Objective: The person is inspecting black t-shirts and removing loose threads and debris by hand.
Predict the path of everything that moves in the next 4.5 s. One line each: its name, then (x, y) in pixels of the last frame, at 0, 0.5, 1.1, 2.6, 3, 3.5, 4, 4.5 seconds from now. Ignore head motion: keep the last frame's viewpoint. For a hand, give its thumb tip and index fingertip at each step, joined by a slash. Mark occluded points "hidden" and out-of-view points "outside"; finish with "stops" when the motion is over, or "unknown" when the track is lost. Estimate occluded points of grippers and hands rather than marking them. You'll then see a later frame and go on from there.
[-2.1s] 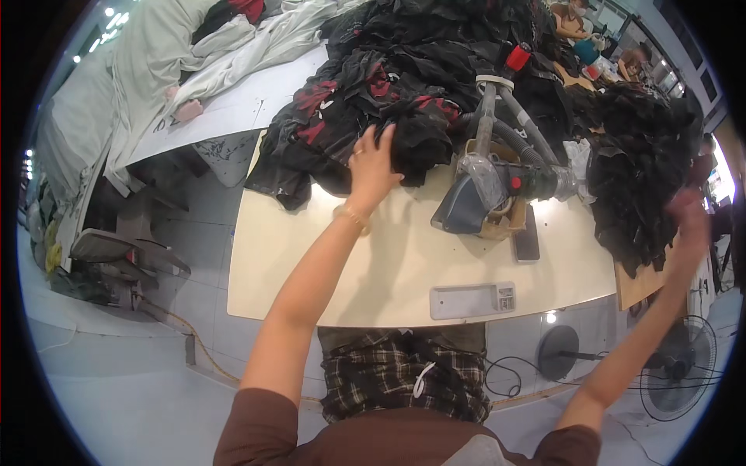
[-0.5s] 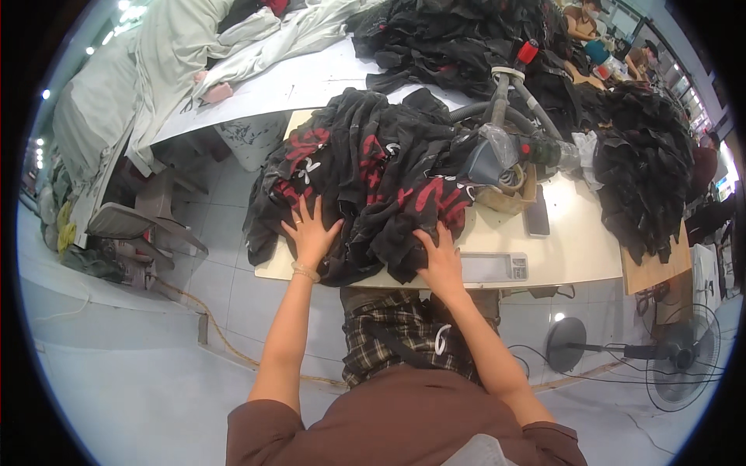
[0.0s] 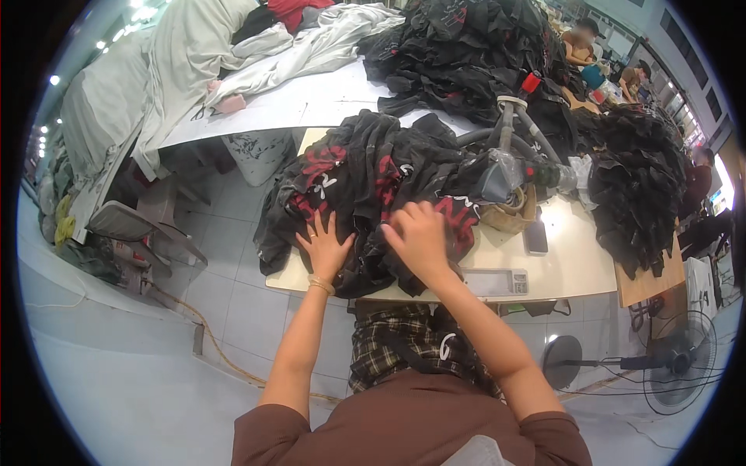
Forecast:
black t-shirt with red lettering and white grid: (379, 181) (374, 166) (355, 173) (416, 254) (413, 253) (435, 246) (449, 244) (446, 250)
left hand: (352, 237)/(331, 212) (346, 242)/(329, 217) (336, 226)/(320, 209) (449, 264)/(458, 257) (439, 282)/(445, 268) (492, 272)/(498, 249) (433, 296)/(446, 292) (488, 333)/(493, 314)
right hand: (385, 230)/(397, 227) (364, 176)/(366, 175) (385, 24)/(357, 7) (508, 247)/(491, 248) (475, 271)/(466, 279) (519, 269)/(526, 260) (558, 249)/(568, 244) (552, 310)/(562, 300)

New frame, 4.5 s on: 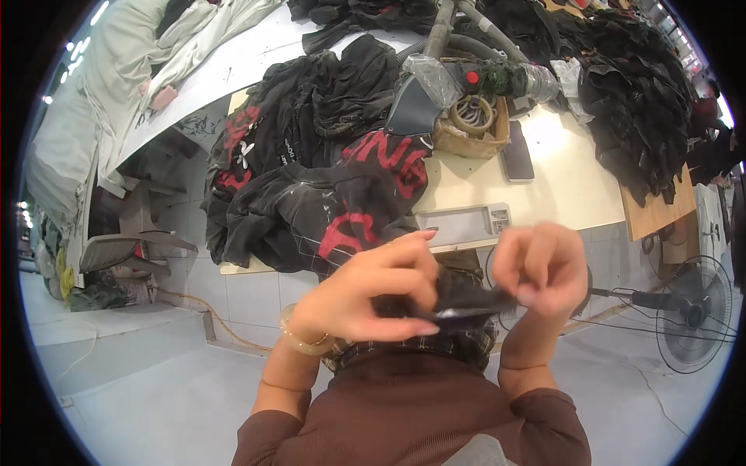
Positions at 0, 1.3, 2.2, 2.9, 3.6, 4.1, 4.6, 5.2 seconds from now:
black t-shirt with red lettering and white grid: (336, 231) (356, 229) (364, 223) (368, 222) (367, 234) (365, 235) (330, 232) (333, 231)
left hand: (425, 330)/(428, 307) (387, 174)/(379, 165) (385, 156)/(375, 149) (393, 151)/(382, 145) (388, 201)/(375, 161) (397, 191)/(390, 176) (387, 158)/(378, 156) (392, 153)/(382, 153)
right hand: (517, 307)/(535, 291) (411, 167)/(431, 165) (405, 151)/(427, 164) (412, 151)/(432, 168) (432, 192)/(443, 182) (409, 182)/(426, 174) (405, 155)/(424, 160) (408, 150)/(430, 164)

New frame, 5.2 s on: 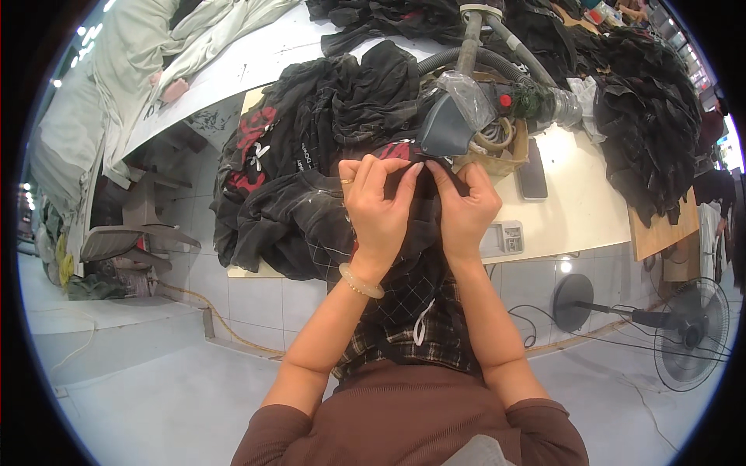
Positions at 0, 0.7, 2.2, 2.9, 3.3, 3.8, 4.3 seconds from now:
black t-shirt with red lettering and white grid: (350, 245) (328, 228) (388, 239) stops
left hand: (414, 168)/(404, 169) (409, 254)/(392, 241) (403, 168)/(389, 166) (413, 159)/(389, 158) (401, 175)/(387, 174) (395, 170)/(377, 173) (403, 167)/(383, 173)
right hand: (429, 166)/(450, 181) (436, 243)/(429, 234) (460, 182)/(471, 187) (455, 186)/(468, 195) (466, 198)/(473, 201) (460, 186)/(470, 189) (458, 179)/(470, 187)

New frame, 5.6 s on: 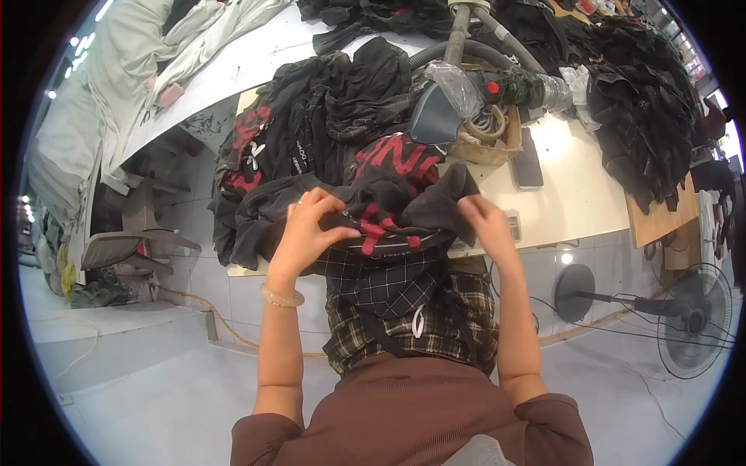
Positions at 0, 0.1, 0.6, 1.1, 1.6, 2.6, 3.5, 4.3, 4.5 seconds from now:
black t-shirt with red lettering and white grid: (367, 233) (365, 235) (390, 227) (374, 243) (363, 233) (360, 243) (376, 242) (396, 222) (401, 218)
left hand: (344, 232)/(335, 207) (350, 207)/(343, 190) (286, 191)/(284, 199) (356, 267)/(347, 217) (376, 275)/(370, 267) (360, 284)/(368, 263) (353, 287)/(364, 269) (352, 183)/(427, 201) (346, 173)/(428, 191)
right hand: (465, 197)/(466, 206) (452, 195)/(446, 204) (561, 194)/(563, 193) (450, 240)/(454, 222) (419, 253)/(420, 241) (408, 209)/(408, 207) (617, 186)/(606, 185) (568, 199)/(569, 187) (560, 211)/(566, 194)

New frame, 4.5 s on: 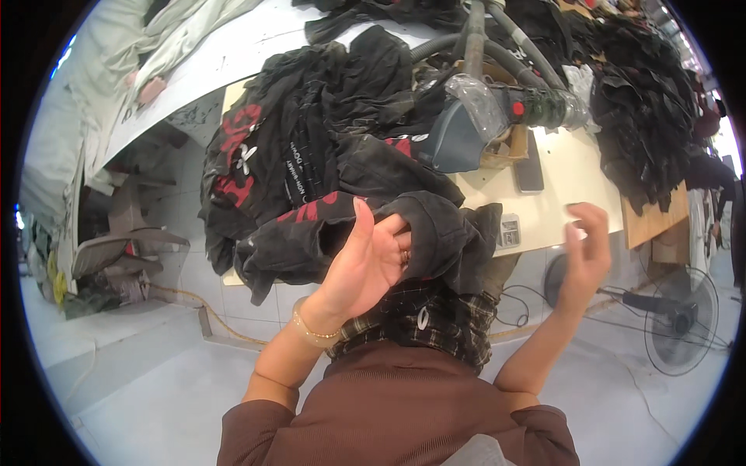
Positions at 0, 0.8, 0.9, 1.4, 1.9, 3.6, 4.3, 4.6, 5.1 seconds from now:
black t-shirt with red lettering and white grid: (408, 239) (391, 260) (395, 251) (383, 262) (387, 260) (393, 247) (392, 253) (388, 244) (379, 251)
left hand: (350, 194)/(434, 206) (406, 230)/(415, 214) (422, 248)/(403, 210) (426, 236)/(429, 212) (416, 226)/(416, 210) (412, 176)/(419, 171) (398, 206)/(413, 191) (376, 223)/(367, 199) (399, 212)/(401, 209)
right hand: (564, 227)/(571, 210) (461, 215)/(458, 223) (463, 208)/(458, 217) (466, 215)/(468, 208) (448, 220)/(442, 215) (433, 187)/(423, 191) (425, 229)/(450, 204) (453, 238)/(474, 217) (463, 226)/(457, 208)

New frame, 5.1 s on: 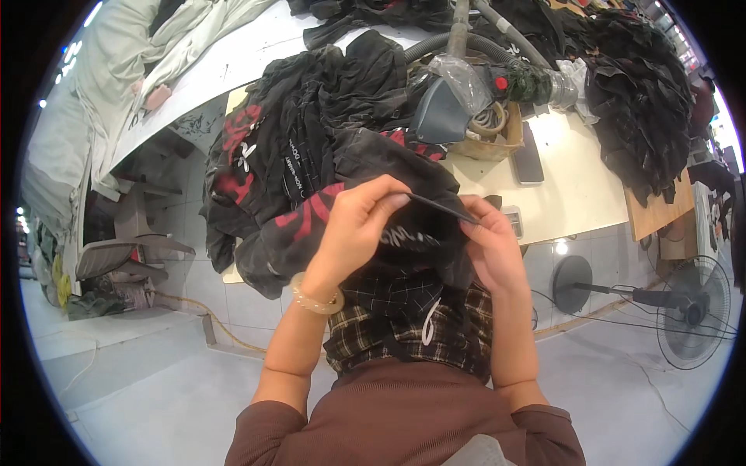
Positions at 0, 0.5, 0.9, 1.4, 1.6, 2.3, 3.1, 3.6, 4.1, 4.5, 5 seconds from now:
black t-shirt with red lettering and white grid: (379, 239) (386, 239) (387, 246) stops
left hand: (398, 198)/(401, 196) (403, 195)/(397, 170) (426, 221)/(411, 192) (419, 206)/(414, 196) (419, 202)/(412, 197) (429, 209)/(423, 194) (408, 168)/(403, 157) (406, 164)/(402, 157) (412, 166)/(411, 162) (412, 159)/(411, 158) (419, 177)/(415, 168)
right hand: (464, 213)/(458, 196) (464, 179)/(444, 173) (454, 198)/(436, 193) (435, 203)/(431, 190) (439, 190)/(441, 181) (442, 171)/(444, 182) (424, 169)/(426, 167) (425, 164)/(427, 166) (451, 162)/(441, 160) (452, 164)/(442, 157) (452, 182)/(448, 176)

